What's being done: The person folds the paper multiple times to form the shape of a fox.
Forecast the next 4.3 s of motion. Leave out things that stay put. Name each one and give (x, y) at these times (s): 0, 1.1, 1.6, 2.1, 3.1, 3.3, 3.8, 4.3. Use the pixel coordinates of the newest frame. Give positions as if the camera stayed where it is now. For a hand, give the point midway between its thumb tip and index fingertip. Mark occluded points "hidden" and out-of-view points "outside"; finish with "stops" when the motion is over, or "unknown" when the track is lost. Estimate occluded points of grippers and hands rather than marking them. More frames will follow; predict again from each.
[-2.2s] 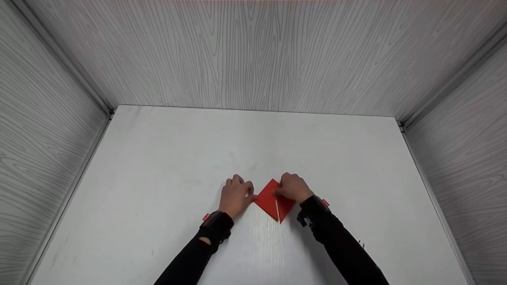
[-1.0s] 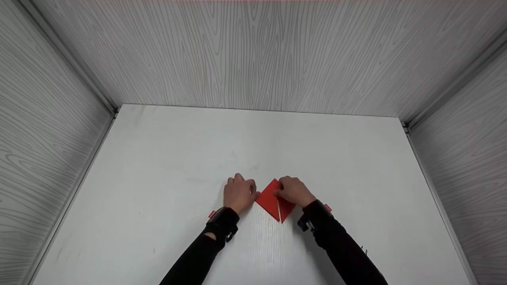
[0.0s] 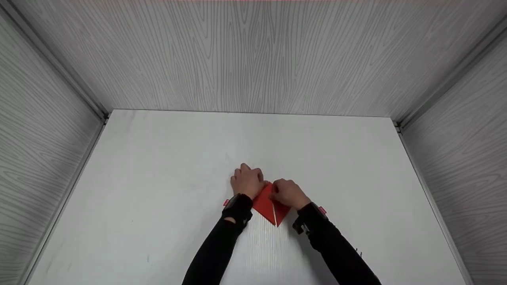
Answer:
red folded origami paper: (273, 203) (273, 203) (272, 203) (272, 202) (273, 203) (273, 203) (273, 203) (272, 191)
left hand: (261, 178) (261, 178) (250, 192) (245, 197) (245, 198) (245, 197) (244, 197) (243, 187)
right hand: (270, 191) (271, 190) (270, 191) (270, 192) (274, 188) (274, 189) (273, 185) (278, 176)

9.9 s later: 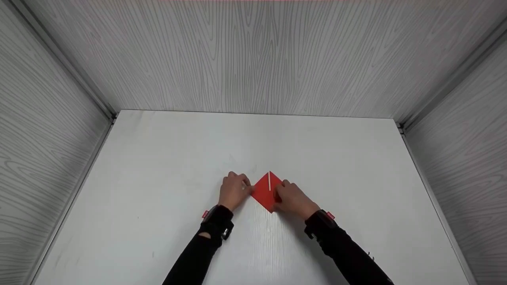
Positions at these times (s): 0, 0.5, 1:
left hand: (249, 186) (256, 196) (256, 196)
right hand: (271, 199) (272, 199) (288, 186)

